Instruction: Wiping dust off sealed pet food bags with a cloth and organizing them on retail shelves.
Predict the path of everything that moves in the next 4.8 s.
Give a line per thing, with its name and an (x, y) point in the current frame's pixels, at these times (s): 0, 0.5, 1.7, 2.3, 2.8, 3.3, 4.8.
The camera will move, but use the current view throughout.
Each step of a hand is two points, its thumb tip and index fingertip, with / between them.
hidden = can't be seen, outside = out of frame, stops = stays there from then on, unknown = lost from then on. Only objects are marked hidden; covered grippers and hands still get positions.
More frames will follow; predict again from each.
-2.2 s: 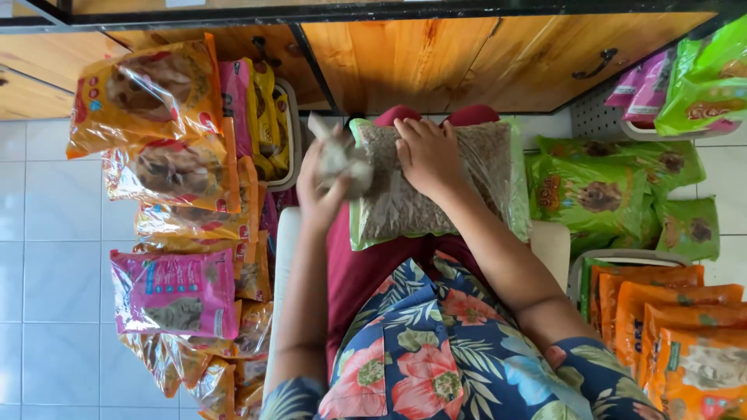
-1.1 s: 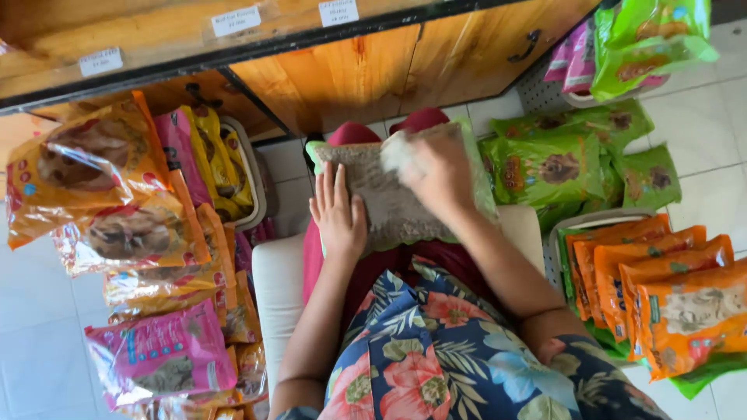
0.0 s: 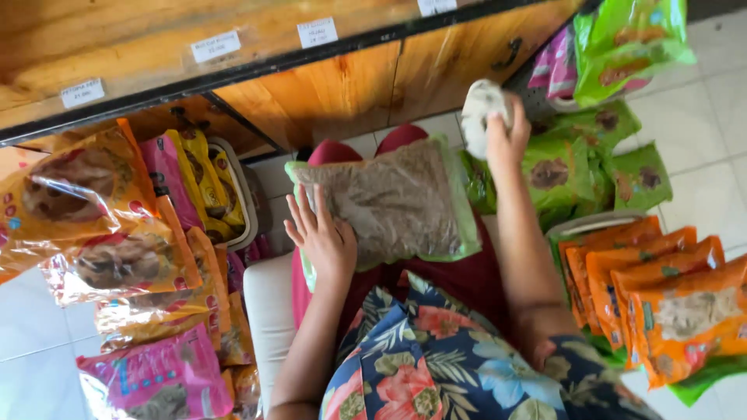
grey wiping cloth: (480, 117) (486, 268) (465, 187) (494, 177) (509, 172) (478, 143) (305, 225)
green pet food bag with clear back: (383, 208) (378, 212) (376, 202) (417, 233) (393, 216) (391, 217) (401, 215)
left hand: (343, 214)/(325, 182) (415, 199)/(399, 161) (297, 233)/(298, 209) (306, 237)/(306, 235) (314, 223)/(291, 210) (387, 219)/(353, 185) (318, 207)/(306, 196)
right hand: (476, 118)/(482, 98) (496, 253)/(484, 243) (454, 207)/(452, 188) (513, 191)/(505, 184) (512, 155)/(513, 150) (474, 148)/(474, 130) (466, 156)/(466, 152)

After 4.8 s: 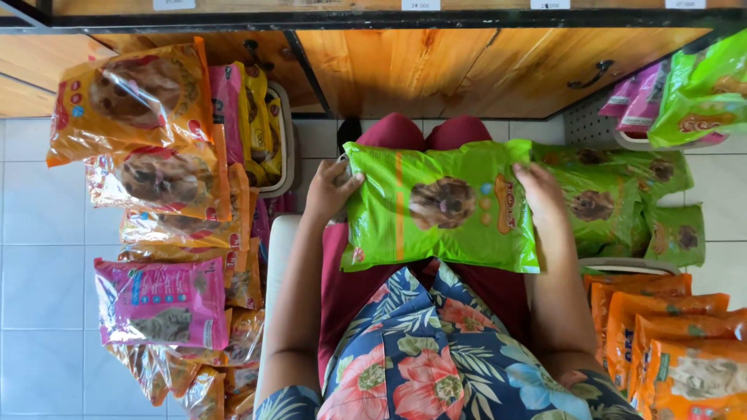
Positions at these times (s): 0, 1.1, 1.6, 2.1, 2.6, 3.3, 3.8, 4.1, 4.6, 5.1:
grey wiping cloth: (341, 192) (441, 225) (539, 109) (524, 122) (531, 261) (450, 137) (421, 92) (509, 106) (537, 212) (522, 209)
green pet food bag with clear back: (439, 205) (437, 188) (435, 184) (421, 192) (413, 185) (421, 190) (430, 195) (426, 187) (428, 190) outside
left hand: (359, 178)/(348, 164) (432, 260)/(431, 223) (466, 205)/(470, 164) (456, 202)/(459, 162) (448, 197)/(453, 158) (424, 233)/(410, 197) (409, 272)/(408, 255) (416, 224)/(432, 217) (395, 198)/(404, 191) outside
right hand: (521, 161)/(521, 157) (475, 280)/(469, 217) (541, 111)/(540, 104) (537, 117)/(530, 113) (516, 245)/(509, 235) (440, 133)/(433, 124) (425, 78)/(424, 53) (530, 98)/(534, 81) (544, 212)/(552, 205) (520, 216)/(530, 204)

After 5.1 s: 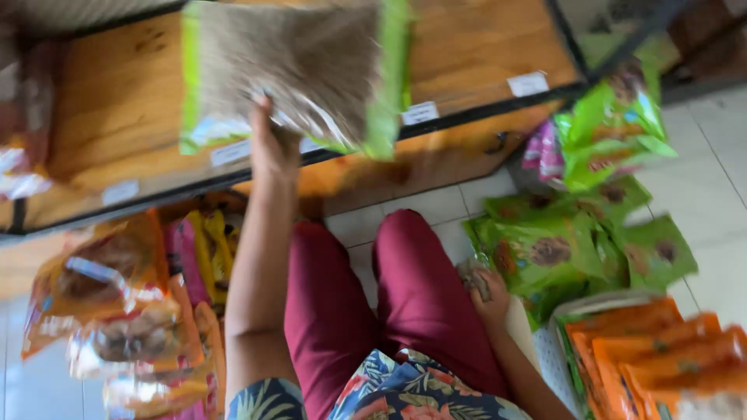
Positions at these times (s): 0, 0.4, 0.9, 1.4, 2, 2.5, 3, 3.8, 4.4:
grey wiping cloth: (475, 278) (472, 276) (521, 265) (518, 279) (527, 266) (508, 293) (375, 353) (437, 311) (446, 326)
green pet food bag with clear back: (294, 76) (290, 31) (273, 49) stops
green pet food bag with clear back: (539, 254) (539, 254) (539, 254) (535, 240) (531, 238) (536, 224) (315, 306) (315, 305) (326, 309)
left hand: (259, 100)/(271, 87) (250, 51)/(264, 42) (277, 223)/(262, 198) (304, 231)/(288, 213) (328, 244)/(316, 224) (355, 279)/(360, 255) (277, 308)/(302, 290) (268, 316)/(286, 295) (273, 328)/(299, 290)
right hand: (476, 285)/(480, 271) (484, 278)/(480, 268) (550, 250)/(543, 254) (538, 255)/(523, 255) (555, 250)/(541, 248) (523, 267)/(541, 251) (375, 343)/(362, 324) (415, 285)/(415, 279) (427, 287)/(414, 283)

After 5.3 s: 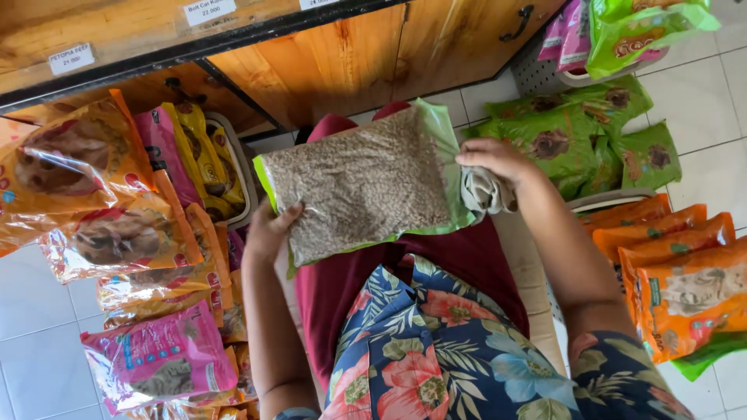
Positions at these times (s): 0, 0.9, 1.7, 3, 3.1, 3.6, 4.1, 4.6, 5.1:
grey wiping cloth: (486, 190) (488, 181) (413, 92) (452, 223) (497, 246) (389, 161) (296, 178) (265, 181) (294, 267)
green pet food bag with clear back: (364, 184) (358, 186) (357, 185) (345, 188) (345, 195) (368, 184) (375, 179) (390, 175) (395, 176)
left hand: (293, 206)/(286, 193) (419, 172)/(403, 130) (419, 164)/(402, 122) (407, 171)/(389, 131) (415, 179)/(399, 136) (396, 185)/(389, 148) (274, 179)/(273, 164) (261, 179)/(259, 166) (301, 265)/(291, 243)
right hand: (462, 158)/(463, 161) (478, 171)/(475, 159) (422, 120)/(428, 108) (457, 222)/(456, 211) (484, 233)/(480, 224) (411, 129)/(397, 110) (397, 139)/(388, 114) (326, 172)/(315, 138) (330, 168)/(315, 141)

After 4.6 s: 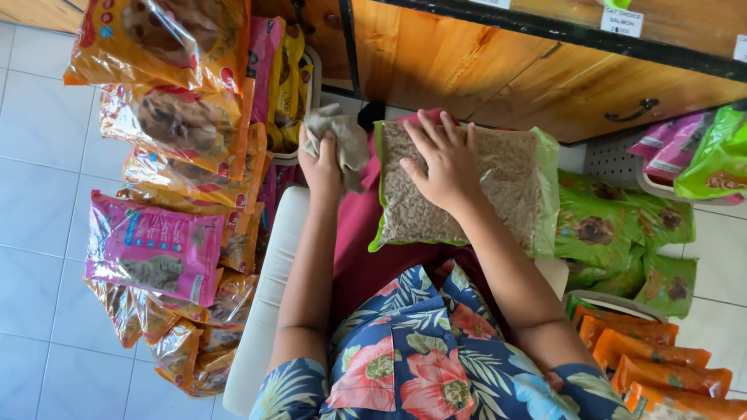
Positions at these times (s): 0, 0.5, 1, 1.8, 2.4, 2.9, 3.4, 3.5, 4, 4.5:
grey wiping cloth: (338, 140) (336, 232) (360, 254) (348, 145) (403, 201) (480, 188) (546, 217) (611, 206) (573, 158) (479, 150)
green pet food bag with clear back: (465, 187) (467, 189) (471, 187) (463, 186) (463, 175) (459, 182) (459, 180) (465, 177) (440, 193) (434, 200)
left hand: (336, 137)/(339, 123) (343, 233)/(343, 207) (356, 258)/(358, 242) (353, 155)/(343, 130) (382, 215)/(391, 175) (443, 193)/(441, 156) (441, 197)/(444, 156) (442, 199)/(441, 156) (479, 227)/(475, 174) (479, 229)/(479, 177)
right hand: (406, 158)/(411, 121) (409, 155)/(407, 125) (413, 150)/(409, 122) (404, 154)/(401, 125) (410, 224)/(414, 185) (501, 181)/(509, 168) (541, 220)/(549, 210) (592, 213)/(601, 200) (572, 169)/(585, 151) (521, 154)/(524, 144)

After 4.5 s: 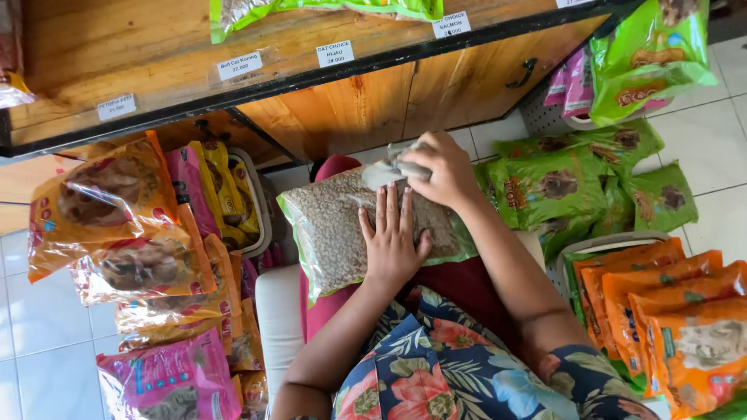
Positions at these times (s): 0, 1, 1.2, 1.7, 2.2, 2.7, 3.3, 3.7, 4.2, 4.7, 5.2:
grey wiping cloth: (394, 167) (437, 247) (482, 255) (476, 158) (387, 140) (284, 194) (410, 226) (467, 159) (491, 193) (450, 137) (485, 184)
green pet food bag with clear back: (376, 224) (366, 214) (370, 213) (391, 204) (392, 209) (397, 209) (391, 200) (389, 207) (390, 211) (388, 211) (394, 212)
left hand: (427, 233)/(404, 189) (424, 236)/(400, 187) (412, 227)/(390, 185) (323, 221)/(302, 203) (321, 207)/(324, 209) (310, 209)/(317, 213) (348, 207)/(328, 180) (368, 214)/(348, 185) (301, 238)/(302, 215) (311, 223)/(286, 196) (314, 231)/(319, 217)
right hand: (431, 155)/(428, 146) (448, 239)/(446, 231) (494, 241)/(486, 232) (474, 146)/(478, 141) (383, 161)/(379, 156) (295, 194)/(287, 191) (417, 236)/(405, 220) (459, 177)/(457, 164) (501, 180)/(494, 161) (453, 150)/(448, 136) (465, 213)/(471, 196)

